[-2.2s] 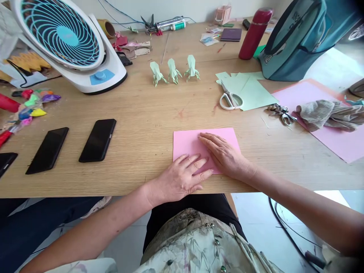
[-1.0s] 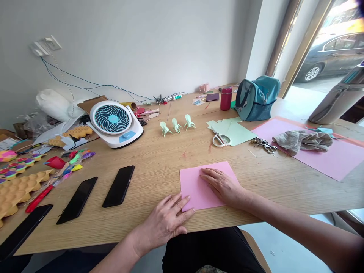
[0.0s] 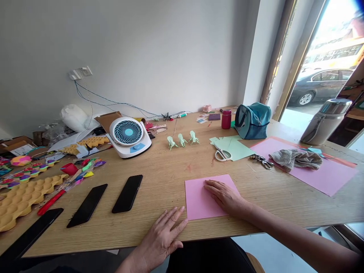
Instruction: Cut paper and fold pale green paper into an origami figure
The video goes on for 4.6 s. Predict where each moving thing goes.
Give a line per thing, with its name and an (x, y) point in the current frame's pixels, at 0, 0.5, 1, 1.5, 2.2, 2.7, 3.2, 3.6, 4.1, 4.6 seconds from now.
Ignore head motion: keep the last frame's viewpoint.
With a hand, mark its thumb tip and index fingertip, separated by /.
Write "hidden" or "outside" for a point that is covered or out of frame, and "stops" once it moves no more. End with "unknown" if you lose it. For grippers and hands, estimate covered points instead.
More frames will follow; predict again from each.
folded pink paper sheet: (212, 196) (215, 196) (217, 200) (221, 207) (199, 166) (199, 168) (199, 177) (204, 178) (211, 196) (209, 190)
left hand: (184, 248)/(189, 221) (200, 200)/(197, 180) (202, 190)/(199, 179) (202, 190)/(198, 179) (177, 157)/(176, 155) (174, 157)/(181, 158) (184, 165)/(182, 156) (186, 167)/(188, 163) (184, 165)/(195, 170) (193, 178)/(193, 182)
right hand: (212, 195)/(204, 187) (217, 184)/(211, 177) (221, 177)/(225, 176) (227, 191)/(231, 191) (207, 157)/(211, 160) (210, 158)/(213, 161) (204, 164)/(206, 167) (207, 163)/(207, 164) (208, 173)/(206, 176) (210, 161)/(206, 165)

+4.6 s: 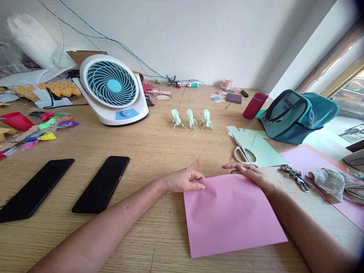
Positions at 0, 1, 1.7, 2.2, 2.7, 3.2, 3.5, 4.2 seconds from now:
folded pink paper sheet: (230, 212) (216, 190) (218, 185) (218, 187) (219, 191) (219, 192) (219, 190) (214, 179)
white-handled scissors: (242, 151) (242, 151) (242, 151) (246, 152) stops
left hand: (209, 190)/(207, 193) (209, 183)/(213, 180) (211, 180)/(212, 177) (210, 182)/(211, 181) (210, 185)/(210, 189) (212, 187)/(213, 188) (211, 186)/(212, 186) (210, 175)/(209, 169)
right hand: (238, 166)/(225, 167) (228, 177)/(223, 173) (234, 166)/(226, 166) (248, 155)/(250, 152) (248, 156)/(254, 156) (244, 156)/(251, 154) (247, 157)/(250, 155) (245, 154)/(240, 156)

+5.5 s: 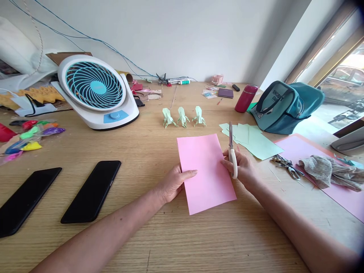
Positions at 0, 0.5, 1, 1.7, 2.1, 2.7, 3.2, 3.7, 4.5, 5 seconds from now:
folded pink paper sheet: (205, 172) (204, 170) (203, 169) (201, 168) (193, 160) (166, 138) (165, 139) (166, 139) (170, 141) (170, 140)
white-handled scissors: (232, 153) (234, 154) (234, 153) (235, 154) (239, 151) (224, 164) (221, 173) (220, 171) (221, 170) (221, 168)
left hand: (201, 172)/(202, 166) (202, 170)/(203, 168) (203, 169)/(201, 168) (201, 168)/(198, 166) (192, 160)/(189, 157) (163, 142)/(161, 137) (162, 142)/(163, 138) (161, 142)/(162, 138) (164, 142)/(164, 139) (165, 142)/(164, 138)
right hand: (220, 161)/(224, 158) (220, 161)/(224, 156) (220, 161)/(224, 156) (220, 161)/(223, 156) (226, 156)/(226, 153) (227, 165)/(212, 174) (225, 172)/(211, 188) (224, 171)/(211, 186) (224, 169)/(212, 185) (225, 166)/(212, 183)

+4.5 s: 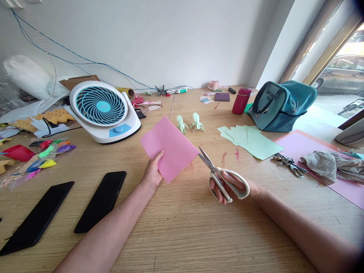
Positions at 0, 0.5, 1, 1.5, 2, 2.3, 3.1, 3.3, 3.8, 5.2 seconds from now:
folded pink paper sheet: (169, 149) (170, 148) (170, 148) (169, 147) (167, 144) (164, 144) (164, 145) (164, 147) (163, 146) (231, 214)
white-handled scissors: (217, 173) (218, 171) (218, 170) (218, 170) (218, 168) (218, 168) (219, 169) (218, 169) (218, 169) outside
left hand: (164, 151)/(164, 147) (165, 150)/(164, 146) (165, 150)/(164, 146) (165, 151)/(163, 146) (160, 147)/(161, 139) (164, 149)/(162, 140) (158, 150)/(161, 142) (159, 152)/(162, 143) (159, 155)/(164, 145) outside/(256, 226)
right hand: (221, 172)/(212, 189) (222, 169)/(212, 187) (221, 168)/(211, 185) (220, 169)/(212, 185) (221, 166)/(212, 182) (221, 166)/(210, 182) (226, 166)/(213, 186) (225, 166)/(213, 186) (225, 166)/(212, 187) outside

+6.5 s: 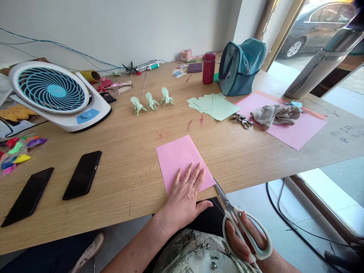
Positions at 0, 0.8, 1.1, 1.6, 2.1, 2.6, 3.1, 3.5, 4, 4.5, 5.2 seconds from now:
folded pink paper sheet: hidden hidden (184, 171) (184, 175) (186, 179) (186, 180) (189, 189) (189, 190) (190, 192) (192, 199) (193, 202)
white-handled scissors: (232, 212) (229, 211) (226, 209) (225, 210) (227, 217) (226, 217) (229, 224) (228, 221) (228, 221) (232, 227) (231, 227)
right hand: (240, 210)/(230, 235) (238, 211)/(226, 234) (236, 209)/(223, 231) (234, 211)/(221, 232) (235, 218)/(223, 240) (235, 217)/(222, 239) (238, 223)/(224, 247) (237, 221)/(223, 244) (237, 222)/(223, 245) (239, 224)/(224, 249) (240, 226)/(224, 249)

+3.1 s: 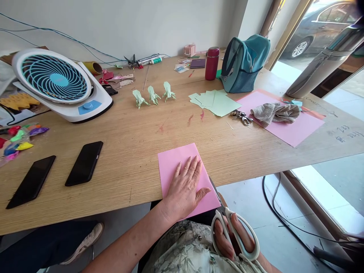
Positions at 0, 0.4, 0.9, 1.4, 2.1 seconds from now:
folded pink paper sheet: (187, 180) (187, 180) (188, 183) (190, 189) (190, 192)

